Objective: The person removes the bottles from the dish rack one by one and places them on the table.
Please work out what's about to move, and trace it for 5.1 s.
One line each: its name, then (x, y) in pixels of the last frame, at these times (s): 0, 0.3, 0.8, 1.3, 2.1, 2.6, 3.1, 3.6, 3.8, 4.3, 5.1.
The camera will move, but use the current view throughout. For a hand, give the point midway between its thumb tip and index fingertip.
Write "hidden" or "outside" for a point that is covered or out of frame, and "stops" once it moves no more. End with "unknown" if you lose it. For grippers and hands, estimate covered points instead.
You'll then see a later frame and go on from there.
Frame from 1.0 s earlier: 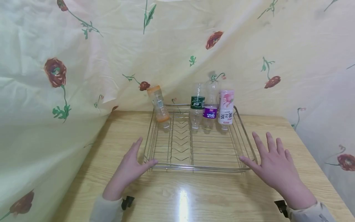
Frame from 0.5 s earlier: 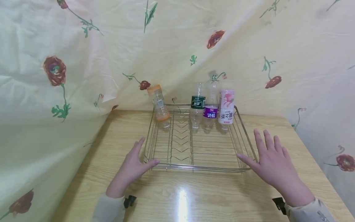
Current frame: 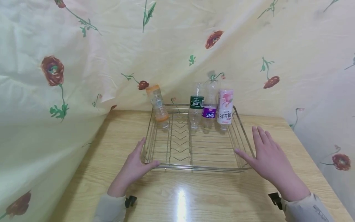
right hand: (252, 138) (252, 133) (248, 127) (244, 121) (241, 116) (239, 114) (236, 114) (233, 115) (233, 113) (230, 116) (227, 115)

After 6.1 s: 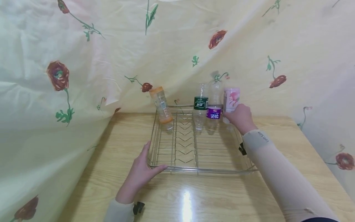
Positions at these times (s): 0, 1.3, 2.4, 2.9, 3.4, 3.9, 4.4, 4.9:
pink and white labeled peach tea bottle: (231, 105) (236, 102) (234, 104) (232, 106) (229, 108) (227, 111) (224, 114) (222, 117)
right hand: (234, 114) (239, 111) (238, 112) (237, 115) (236, 117) (235, 120) (233, 122) (233, 125)

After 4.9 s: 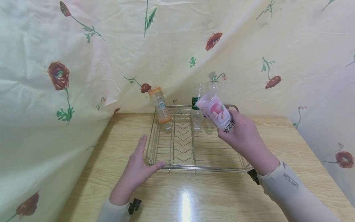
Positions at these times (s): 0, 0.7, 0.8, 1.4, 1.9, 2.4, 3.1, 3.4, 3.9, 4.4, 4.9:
pink and white labeled peach tea bottle: (219, 116) (214, 123) (213, 124) (206, 137) (199, 144) (197, 149) (194, 153) (193, 154) (189, 158) (187, 161) (185, 161)
right hand: (229, 123) (225, 129) (224, 130) (217, 141) (213, 146) (210, 150) (207, 153) (205, 155) (202, 158) (200, 161) (196, 162)

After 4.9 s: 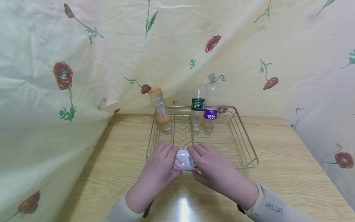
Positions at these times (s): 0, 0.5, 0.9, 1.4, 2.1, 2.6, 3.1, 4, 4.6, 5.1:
pink and white labeled peach tea bottle: (185, 160) (185, 161) (183, 159) (180, 156) (176, 152) (173, 151) (170, 150) (165, 142) (159, 137) (154, 136)
left hand: (185, 160) (184, 160) (182, 161) (178, 158) (174, 156) (172, 155) (171, 154) (165, 148) (159, 146) (154, 144)
right hand: (196, 161) (195, 161) (195, 157) (200, 151) (208, 147) (214, 146) (217, 147) (223, 148) (230, 149) (233, 150)

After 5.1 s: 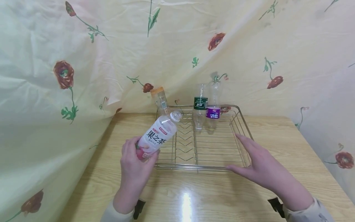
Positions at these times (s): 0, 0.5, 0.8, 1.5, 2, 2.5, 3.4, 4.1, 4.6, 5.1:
pink and white labeled peach tea bottle: (156, 136) (150, 135) (148, 134) (144, 134) (138, 132) (133, 133) (129, 134) stops
left hand: (156, 144) (152, 143) (150, 143) (147, 143) (143, 142) (139, 142) (136, 143) stops
right hand: (236, 150) (243, 151) (249, 152) (254, 153) (258, 155) (260, 156) (261, 157) (259, 157) stops

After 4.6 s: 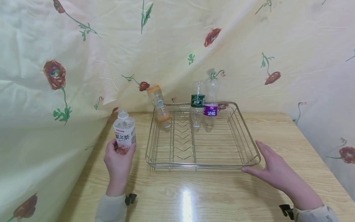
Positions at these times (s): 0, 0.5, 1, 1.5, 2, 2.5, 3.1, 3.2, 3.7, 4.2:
pink and white labeled peach tea bottle: (125, 134) (123, 134) (122, 135) (122, 137) (122, 138) (123, 139) (125, 140) (124, 141) stops
left hand: (133, 141) (132, 142) (131, 143) (132, 145) (132, 146) (132, 146) (133, 147) stops

